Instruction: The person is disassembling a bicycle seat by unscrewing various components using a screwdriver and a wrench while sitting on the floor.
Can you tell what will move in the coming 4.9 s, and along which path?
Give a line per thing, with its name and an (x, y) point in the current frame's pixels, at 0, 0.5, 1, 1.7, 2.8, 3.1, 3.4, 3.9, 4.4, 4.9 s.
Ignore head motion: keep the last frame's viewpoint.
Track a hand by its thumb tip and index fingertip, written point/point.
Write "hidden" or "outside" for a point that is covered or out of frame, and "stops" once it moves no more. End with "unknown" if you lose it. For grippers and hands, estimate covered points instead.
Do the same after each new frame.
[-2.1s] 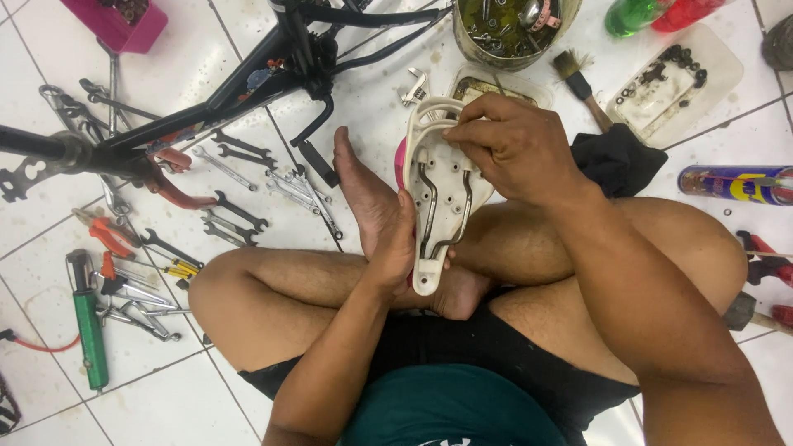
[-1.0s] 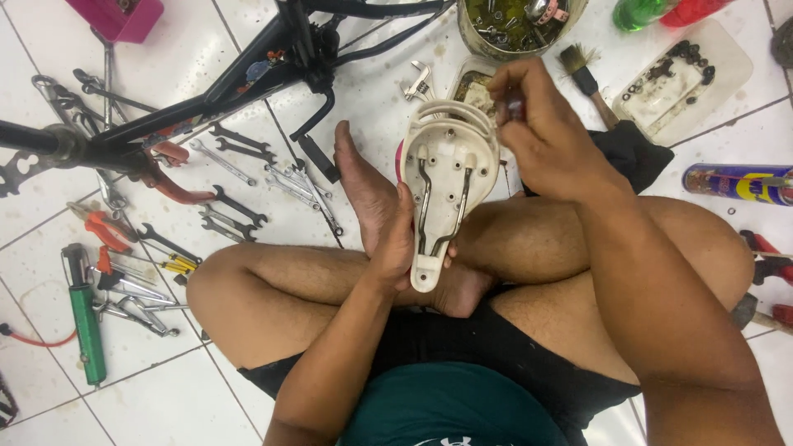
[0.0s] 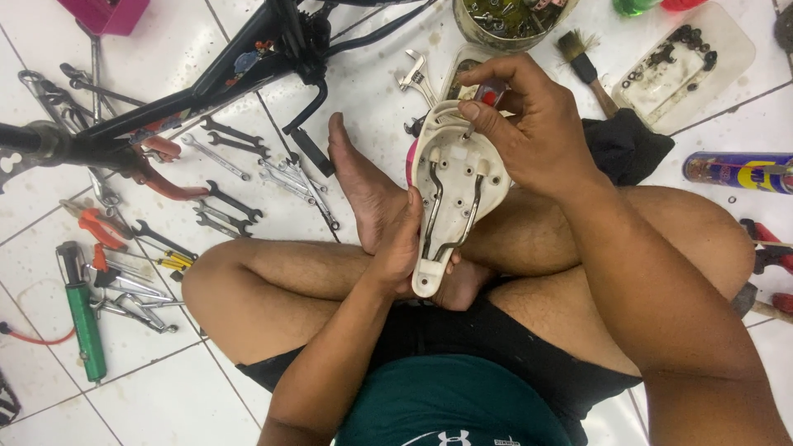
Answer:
stubby red-handled screwdriver: (488, 97) (487, 96) (475, 111) (478, 116) (474, 134) (475, 124) (479, 123) (471, 129) (472, 123) (481, 124)
left hand: (407, 191)/(451, 196) (411, 191)/(453, 195) (409, 192)/(449, 197) (417, 193)/(441, 187) (416, 192)/(435, 184) (417, 194)/(440, 197) (417, 193)/(440, 195) (410, 190)/(439, 194) stops
right hand: (463, 113)/(469, 82) (463, 111)/(476, 77) (453, 128)/(461, 99) (463, 130)/(482, 107) (470, 147)/(481, 118) (468, 131)/(486, 108) (459, 127)/(482, 108) (464, 137)/(477, 115) (459, 135)/(485, 117) (455, 133)/(482, 109)

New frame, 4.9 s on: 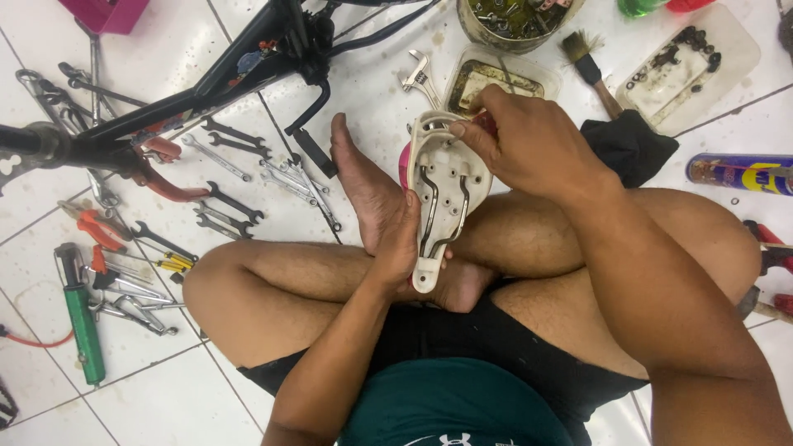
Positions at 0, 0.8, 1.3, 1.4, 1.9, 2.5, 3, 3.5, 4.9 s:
stubby red-handled screwdriver: (481, 123) (476, 121) (469, 126) (467, 128) (468, 128) (468, 128) (469, 130) (455, 127) (453, 129)
left hand: (407, 191)/(438, 187) (401, 190)/(438, 197) (398, 190)/(439, 196) (400, 188)/(442, 201) (400, 189)/(444, 203) (411, 192)/(436, 203) (403, 185)/(443, 218) (400, 177)/(412, 185) (411, 177)/(379, 148)
right hand: (455, 131)/(481, 108) (465, 143)/(481, 95) (473, 140)/(458, 104) (478, 139)/(464, 117) (472, 142)/(464, 120) (458, 140)/(472, 119) (465, 146)/(467, 124) (454, 143)/(452, 106) (442, 136)/(458, 114)

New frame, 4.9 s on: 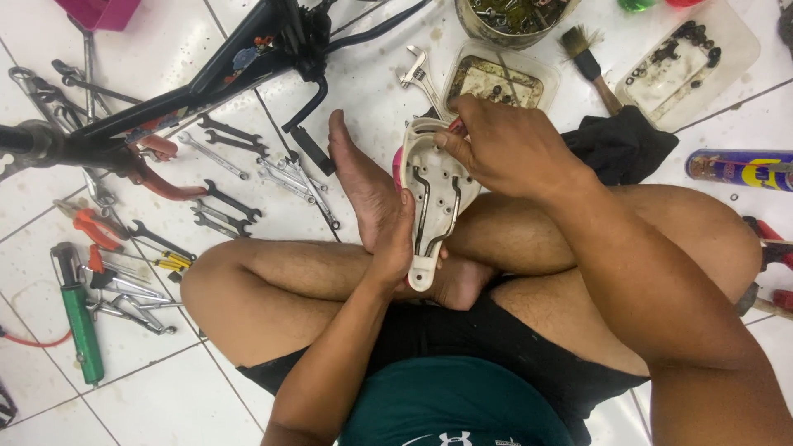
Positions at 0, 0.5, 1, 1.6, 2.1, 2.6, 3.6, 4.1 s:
left hand: (412, 176)/(379, 145) (407, 179)/(445, 217) (398, 179)/(431, 193) (404, 178)/(424, 185) (406, 183)/(428, 198) (404, 176)/(410, 178) (415, 187)/(420, 191) (452, 215)/(425, 191)
right hand: (444, 134)/(460, 112) (443, 133)/(483, 121) (455, 139)/(461, 118) (446, 126)/(459, 106) (435, 131)/(471, 126) (449, 143)/(452, 117) (441, 144)/(448, 129) (442, 125)/(454, 141)

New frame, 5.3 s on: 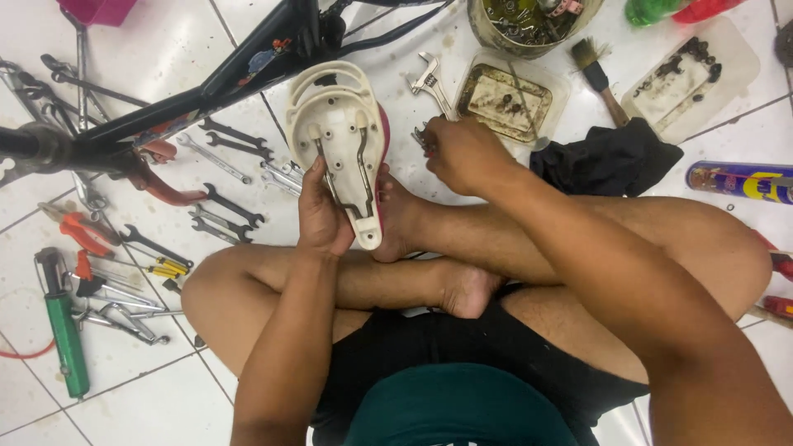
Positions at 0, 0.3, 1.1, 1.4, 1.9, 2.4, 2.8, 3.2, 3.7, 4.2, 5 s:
pink and white bicycle saddle: (341, 146) (343, 142) (344, 142) (343, 149) (358, 142) (356, 131) (373, 134) (379, 136) (386, 111) (364, 121) (390, 120)
short black seat post with clamp: (420, 136) (420, 136) (420, 136) (426, 157) (400, 198) (416, 177) (410, 185) (412, 195) (451, 213) (521, 226) (483, 235)
left hand: (321, 157)/(358, 144) (320, 154)/(363, 148) (316, 148)/(367, 151) (322, 157)/(367, 156) (359, 174)/(359, 144) (380, 188)/(352, 142) (391, 198)/(376, 157) (396, 193)/(363, 140) (400, 181)/(357, 119) (374, 175)/(350, 131) (403, 205)/(365, 139)
right hand: (433, 164)/(434, 146) (414, 168)/(415, 160) (451, 150)/(467, 157) (442, 153)/(463, 155) (442, 185)/(461, 159) (432, 195)/(440, 163) (431, 204)/(425, 175) (437, 208)/(418, 179) (448, 201)/(434, 169) (462, 207)/(453, 165) (425, 230)/(427, 167)

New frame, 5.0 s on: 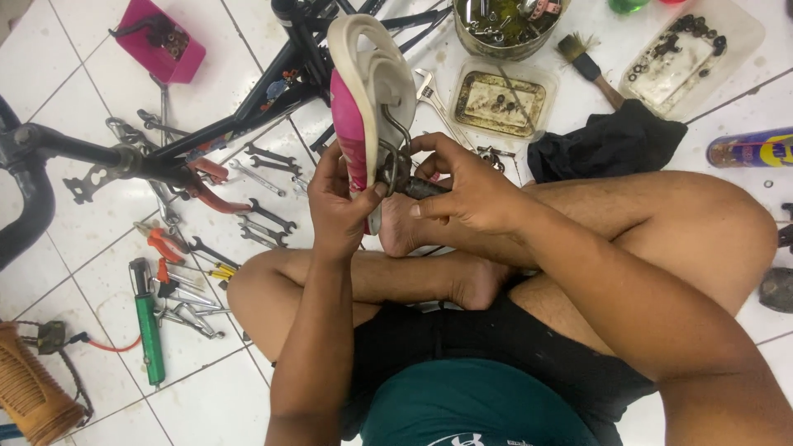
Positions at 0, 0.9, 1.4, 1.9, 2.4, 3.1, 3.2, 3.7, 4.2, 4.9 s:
pink and white bicycle saddle: (370, 115) (412, 171) (404, 166) (399, 164) (401, 173) (402, 174) (402, 171) (404, 173) (398, 158) (399, 150)
short black seat post with clamp: (414, 185) (424, 210) (415, 203) (400, 191) (411, 193) (402, 175) (400, 176) (377, 207) (353, 205) (338, 202)
left hand: (389, 188)/(353, 134) (401, 199)/(392, 195) (405, 203)/(397, 189) (396, 197)/(394, 184) (386, 203)/(387, 186) (376, 209)/(384, 191) (383, 213)/(385, 191) (398, 212)/(382, 192) (377, 204)/(374, 187) (365, 203)/(358, 158)
right hand: (410, 208)/(411, 154) (412, 216)/(430, 189) (406, 218)/(428, 187) (408, 218)/(409, 199) (412, 216)/(409, 189) (396, 171)/(405, 166) (388, 188)/(397, 171) (383, 213)/(380, 183) (409, 169)/(412, 117) (423, 231)/(404, 118)

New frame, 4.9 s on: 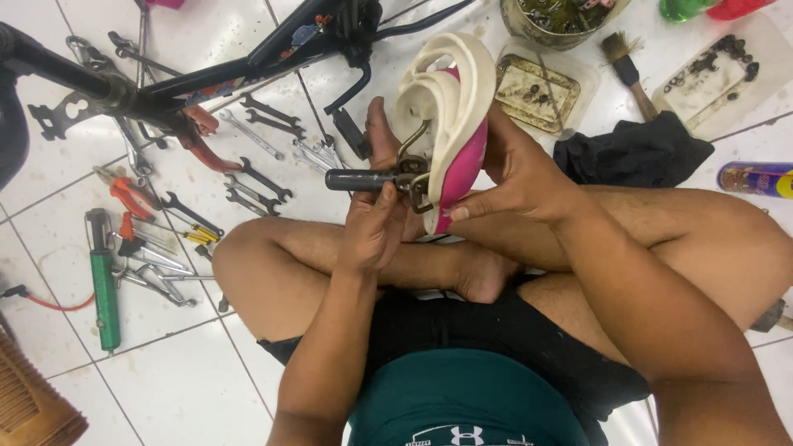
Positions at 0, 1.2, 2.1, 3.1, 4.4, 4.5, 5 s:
pink and white bicycle saddle: (446, 130) (458, 112) (432, 131) (437, 152) (426, 150) (427, 153) (414, 194)
short black seat post with clamp: (368, 180) (393, 177) (428, 189) (439, 198) (455, 163) (460, 159) (458, 190)
left hand: (401, 185)/(396, 132) (408, 188)/(407, 144) (429, 189)/(438, 175) (426, 177)/(450, 216) (454, 199)/(460, 206) (459, 253)/(452, 234) (430, 210)/(418, 150)
right hand: (453, 224)/(455, 94) (439, 194)/(448, 115) (454, 192)/(449, 97) (507, 151)/(445, 124) (449, 176)/(444, 141) (456, 178)/(447, 136) (464, 225)/(421, 154)

